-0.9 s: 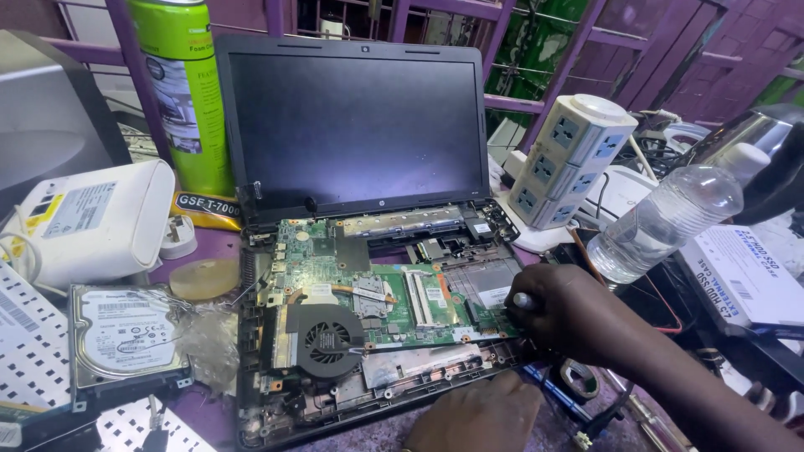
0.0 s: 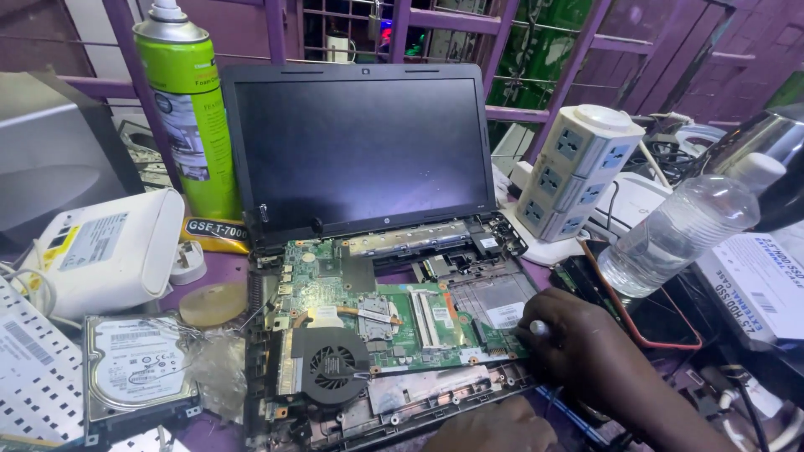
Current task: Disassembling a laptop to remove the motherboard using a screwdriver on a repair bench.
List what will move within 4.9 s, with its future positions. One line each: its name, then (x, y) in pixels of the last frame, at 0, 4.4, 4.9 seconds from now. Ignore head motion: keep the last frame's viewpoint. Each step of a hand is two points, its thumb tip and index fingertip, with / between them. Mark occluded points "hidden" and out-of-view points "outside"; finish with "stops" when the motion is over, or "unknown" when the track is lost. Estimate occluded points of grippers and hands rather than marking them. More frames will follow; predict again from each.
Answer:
green laptop motherboard with fan: (379, 321) (541, 269) (493, 301)
clear-handled screwdriver: (536, 329) outside outside
left hand: outside (535, 378)/(421, 287) outside/(398, 297)
right hand: (520, 335)/(527, 338) (635, 355)/(539, 322) unknown

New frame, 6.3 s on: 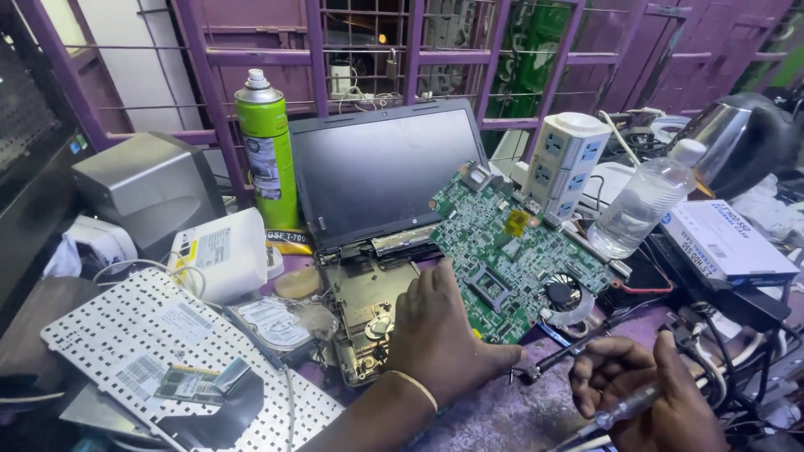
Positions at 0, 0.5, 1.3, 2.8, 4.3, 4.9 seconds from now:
green laptop motherboard with fan: (505, 274) (532, 291) (517, 300) (517, 266) (505, 289) (472, 329)
clear-handled screwdriver: (613, 416) (664, 400) (644, 388) (642, 338) hidden (520, 270)
left hand: (530, 354)/(446, 259) (540, 371)/(478, 267) (466, 337)/(468, 272) (481, 296)/(463, 253) (452, 321)/(385, 223) (413, 323)/(399, 288)
right hand: (667, 329)/(588, 351) (622, 368)/(590, 367) (588, 367)/(577, 379) (603, 300)/(591, 319) (477, 221)/(454, 223) (497, 221)/(474, 208)

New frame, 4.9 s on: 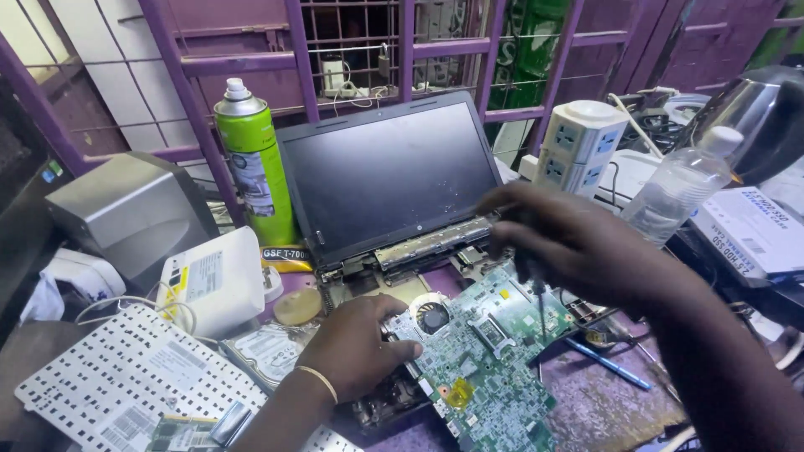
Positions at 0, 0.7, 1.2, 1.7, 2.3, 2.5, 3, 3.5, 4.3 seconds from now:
clear-handled screwdriver: (539, 291) (562, 347) (537, 356) (523, 363) (510, 366) (509, 364) (482, 364) stops
left hand: (422, 350)/(405, 308) (423, 355)/(406, 338) (421, 366)/(404, 322) (421, 364)/(407, 311) (421, 363)/(407, 315) (422, 363)/(406, 317) (427, 382)/(404, 327) (424, 383)/(408, 321) (421, 383)/(408, 321)
right hand: (509, 237)/(483, 222) (589, 357)/(593, 340) (546, 370)/(561, 367) (533, 388)/(547, 388) (526, 384)/(540, 394) (523, 385)/(536, 395) (487, 419)/(487, 377) (491, 373)/(481, 373) (493, 387)/(493, 387)

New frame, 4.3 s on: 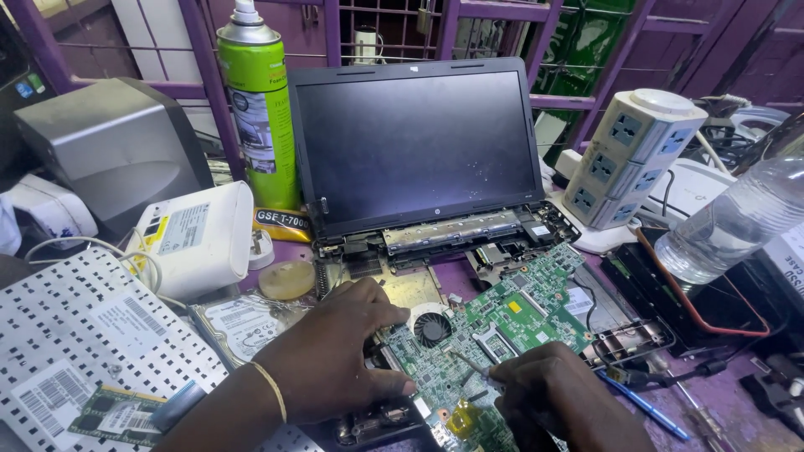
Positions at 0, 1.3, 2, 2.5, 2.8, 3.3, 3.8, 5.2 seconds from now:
green laptop motherboard with fan: (492, 360) (488, 365) (477, 369) (479, 380) (476, 374) (477, 388) (480, 379) (481, 369)
clear-handled screwdriver: (490, 377) (533, 363) (505, 361) (512, 365) (510, 359) (511, 374) (521, 369) (500, 334)
left hand: (415, 393)/(410, 316) (410, 387)/(404, 310) (401, 390)/(401, 316) (398, 390)/(399, 314) (399, 393)/(400, 317) (398, 394)/(398, 318) (401, 389)/(397, 312) (405, 389)/(399, 314)
right hand: (500, 409)/(500, 409) (586, 356)/(528, 356) (579, 354)/(524, 367) (576, 352)/(532, 363) (574, 367)/(531, 368) (579, 372)/(530, 379) (590, 367)/(544, 382) (572, 305)/(504, 333)

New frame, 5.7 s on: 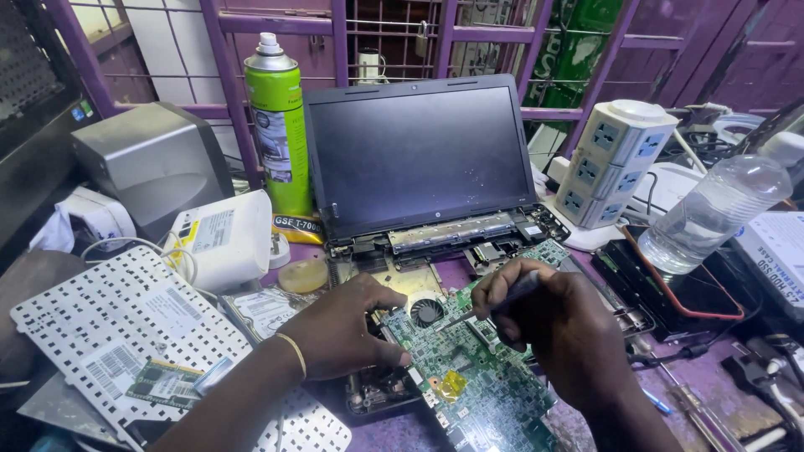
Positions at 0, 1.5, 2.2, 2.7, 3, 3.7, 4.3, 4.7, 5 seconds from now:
clear-handled screwdriver: (490, 305) (487, 358) (466, 351) stops
right hand: (541, 281)/(498, 302) (547, 376)/(518, 397) (534, 374)/(517, 402) (532, 374)/(520, 404) (534, 380)/(520, 411) (539, 381)/(519, 410) (530, 375)/(514, 406) (525, 380)/(512, 408) (526, 380)/(512, 410)

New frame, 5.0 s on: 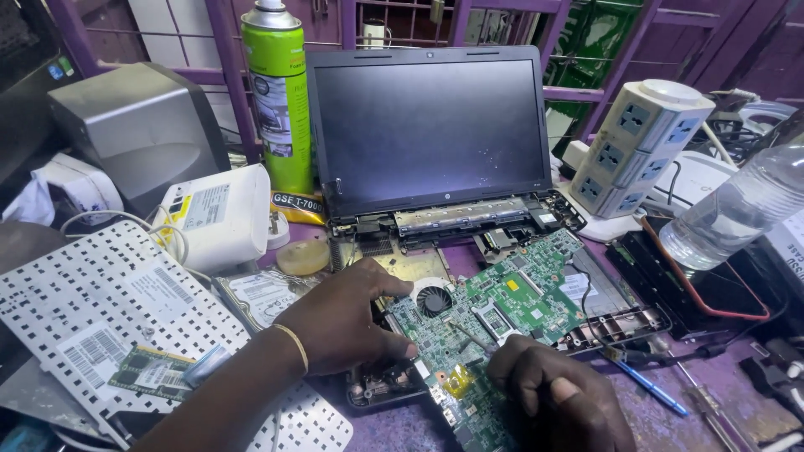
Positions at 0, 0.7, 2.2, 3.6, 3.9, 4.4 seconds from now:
green laptop motherboard with fan: (487, 339) (490, 340) (494, 338) (406, 250) (421, 271) (469, 253)
clear-handled screwdriver: (489, 353) (709, 430) (677, 446) hidden (662, 332) (650, 349)
left hand: (417, 353)/(410, 291) (415, 356)/(409, 289) (411, 326)/(413, 287) (286, 138)/(297, 131) (291, 156)/(302, 140) (366, 316)/(376, 215)
right hand: (558, 387)/(537, 415) outside/(722, 439) outside unknown

